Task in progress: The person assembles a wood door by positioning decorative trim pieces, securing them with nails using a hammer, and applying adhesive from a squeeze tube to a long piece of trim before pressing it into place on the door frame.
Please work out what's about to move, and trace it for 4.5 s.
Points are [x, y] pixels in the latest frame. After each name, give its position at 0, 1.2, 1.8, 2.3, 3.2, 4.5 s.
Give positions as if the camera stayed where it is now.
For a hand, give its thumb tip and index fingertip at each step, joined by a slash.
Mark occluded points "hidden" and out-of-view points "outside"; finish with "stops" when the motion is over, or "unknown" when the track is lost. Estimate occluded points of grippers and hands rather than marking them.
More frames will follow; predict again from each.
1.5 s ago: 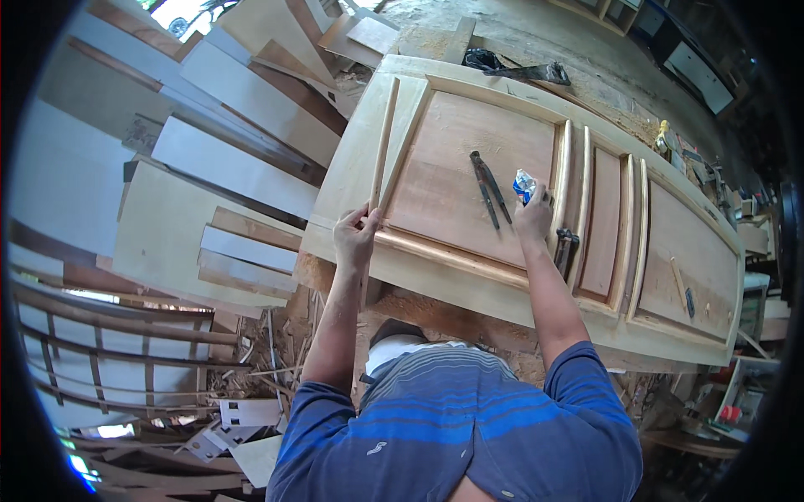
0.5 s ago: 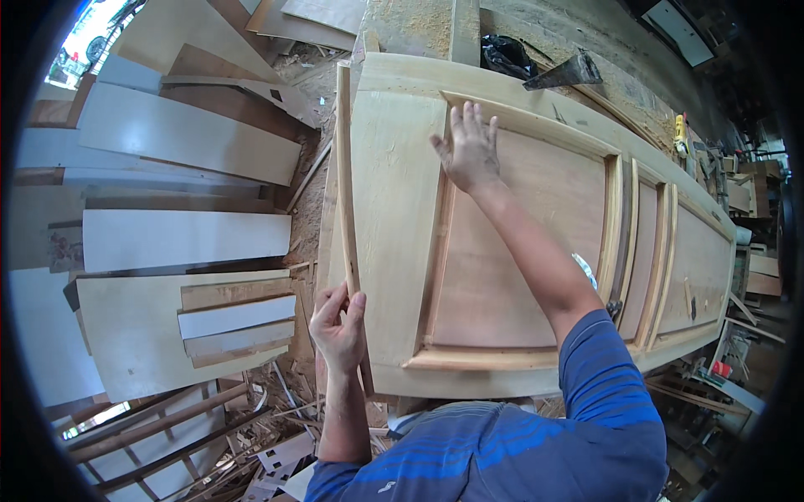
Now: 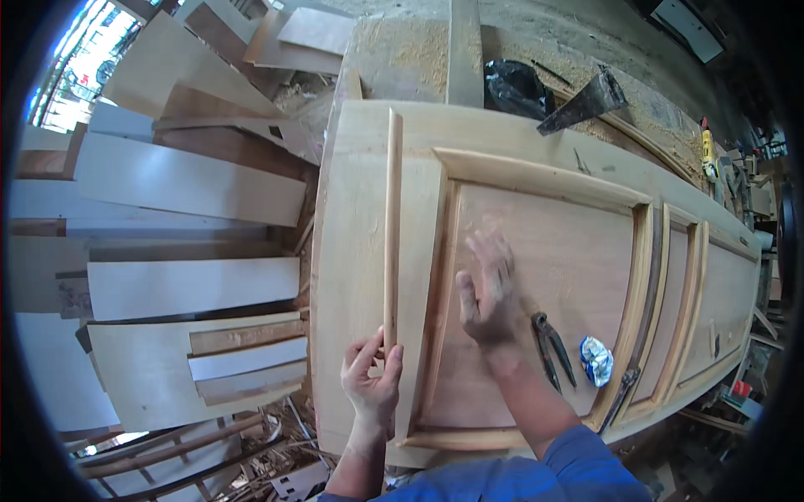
long wooden trim strip: [391, 295] [419, 312] [419, 311] [419, 315] stops
left hand: [398, 350]/[381, 329] [417, 339]/[405, 323] [420, 336]/[406, 318] [421, 340]/[404, 320] [411, 382]/[398, 373] [408, 407]/[391, 401]
right hand: [464, 272]/[474, 241] [488, 414]/[495, 401] [489, 411]/[497, 400] [488, 414]/[496, 403] [486, 412]/[494, 403] [483, 415]/[490, 407]

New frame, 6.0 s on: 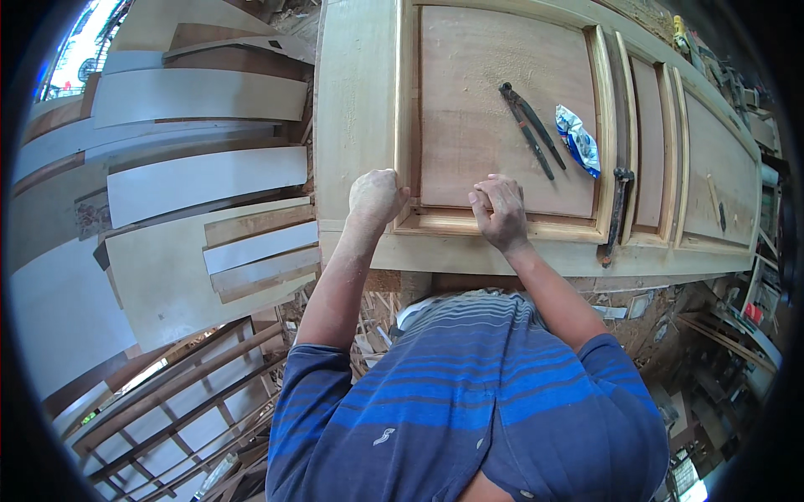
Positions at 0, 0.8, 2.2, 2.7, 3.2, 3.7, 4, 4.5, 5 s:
black metal pincers: [530, 125] [530, 125] [530, 125] [530, 125] [530, 125] [528, 120] [525, 132] [466, 236] [469, 238]
small metal nail: hidden hidden hidden [455, 210] [456, 228] [415, 215] [405, 203] [417, 207] [419, 209]
left hand: [409, 190]/[389, 190] [399, 185]/[389, 190] [406, 192]/[393, 193] [449, 220]/[440, 210] [446, 224]/[444, 221] [404, 219]/[403, 211] [391, 207]/[390, 198] [397, 199]/[396, 191] [408, 207]/[407, 197]

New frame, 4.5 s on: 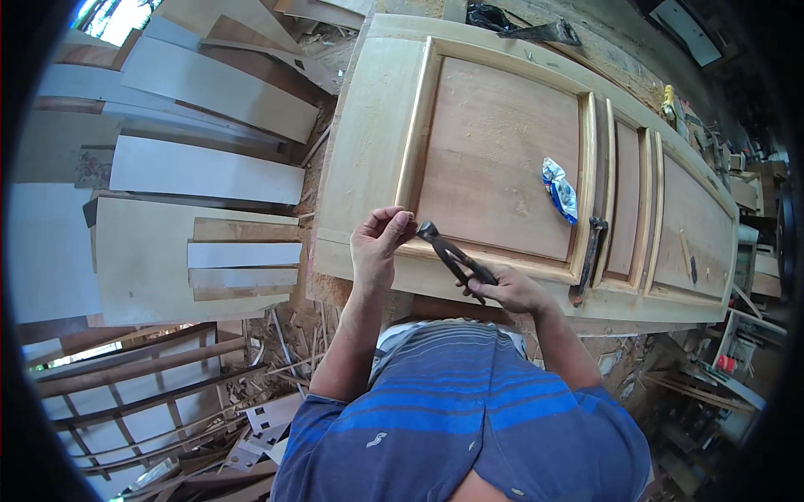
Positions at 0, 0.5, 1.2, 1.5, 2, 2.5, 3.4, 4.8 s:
black metal pincers: [455, 259] [457, 259] [454, 250] [453, 252] [454, 253] [460, 247] [522, 194] [517, 199]
ball-peen hammer: [590, 255] [590, 255] [590, 255] [590, 255] [590, 255] [590, 255] [590, 255] [543, 227]
small metal nail: [416, 225] [418, 226] [428, 216] [428, 217] [432, 217] [429, 218] hidden [388, 217]
left hand: [400, 214]/[400, 209] [409, 222]/[409, 214] [422, 209]/[418, 202] [423, 209]/[417, 207] [426, 209]/[424, 207] [422, 208]/[428, 211] [381, 207]/[378, 198] [389, 219]/[386, 213]
right hand: [470, 286]/[461, 270] [470, 284]/[466, 280] [447, 279]/[475, 290] [451, 280]/[472, 291] [452, 280]/[467, 291] [466, 268]/[466, 272] [520, 222]/[537, 212] [537, 250]/[537, 244]

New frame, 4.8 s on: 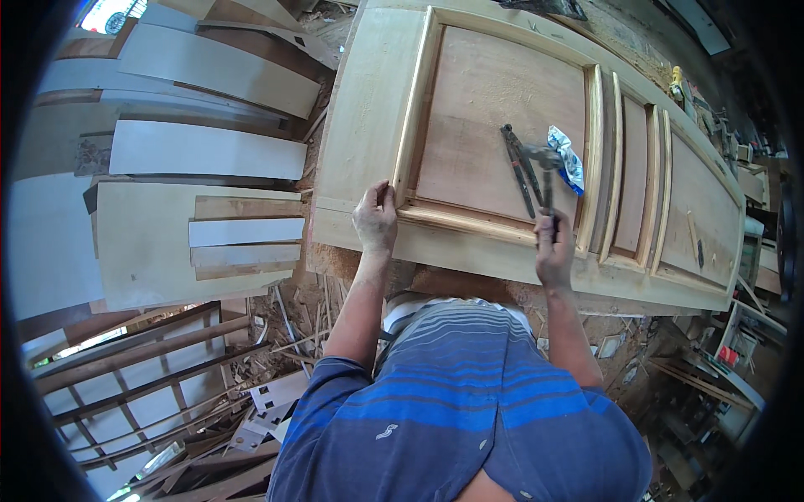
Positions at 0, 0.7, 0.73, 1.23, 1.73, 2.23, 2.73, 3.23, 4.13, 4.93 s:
ball-peen hammer: [548, 195] [432, 199] [432, 199] [435, 196] [429, 198] [427, 204] [470, 193] [485, 200] [480, 199] [430, 199]
left hand: [389, 188]/[385, 182] [400, 193]/[386, 177] [401, 193]/[386, 177] [399, 193]/[384, 174] [397, 194]/[385, 174] [397, 196]/[384, 175] [387, 194]/[381, 180] [401, 174]/[385, 175] [403, 172]/[394, 173] [395, 179]/[388, 161]
right hand: [542, 218]/[542, 213] [449, 217]/[441, 186] [449, 217]/[441, 187] [448, 220]/[444, 189] [447, 219]/[439, 188] [448, 216]/[440, 187] [471, 217]/[476, 190] [487, 220]/[494, 195] [486, 221]/[491, 196] [455, 214]/[441, 183]

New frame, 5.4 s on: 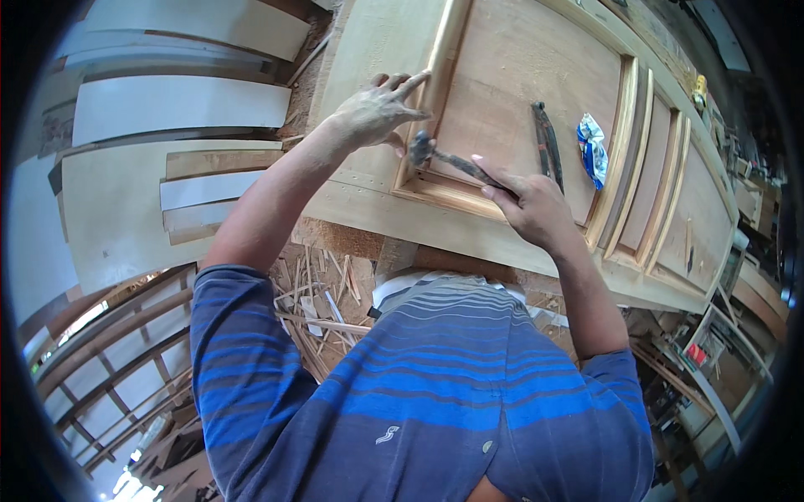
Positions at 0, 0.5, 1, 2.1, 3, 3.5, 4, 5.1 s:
ball-peen hammer: [467, 168] [515, 191] [501, 188] [492, 186] [492, 185] [522, 182] [527, 187] [527, 187]
left hand: [396, 148]/[436, 115] [392, 155]/[418, 128] [394, 160]/[412, 139] [393, 152]/[408, 143] [388, 157]/[411, 137] [397, 172]/[386, 151] [399, 148]/[388, 137] [426, 81]/[416, 71]
right hand: [490, 190]/[478, 157] [517, 220]/[523, 189] [505, 217]/[510, 186] [492, 215]/[500, 185] [492, 210]/[500, 182] [528, 211]/[537, 188] [540, 186]/[550, 170] [579, 9]/[583, 11]

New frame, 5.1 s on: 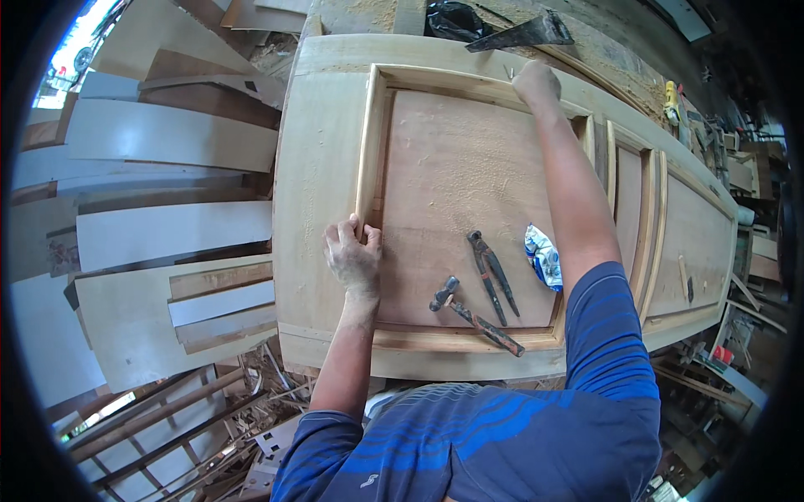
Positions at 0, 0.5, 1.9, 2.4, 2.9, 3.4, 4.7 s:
black metal pincers: [491, 272] [491, 272] [490, 372] [499, 368] [502, 351] [501, 342] [521, 289]
small metal nail: [514, 75] [442, 279] [466, 371] [473, 358] [490, 336] [493, 322] [357, 195]
left hand: [366, 227]/[354, 220] [433, 277]/[431, 267] [455, 375]/[456, 361] [468, 373]/[468, 360] [488, 348]/[485, 339] [492, 335]/[486, 324] [358, 197]/[349, 192]
right hand: [519, 77]/[524, 77] [452, 283]/[455, 276] [496, 398]/[485, 378] [502, 392]/[499, 382] [486, 376]/[497, 374] [490, 368]/[501, 371] [493, 334]/[504, 313]

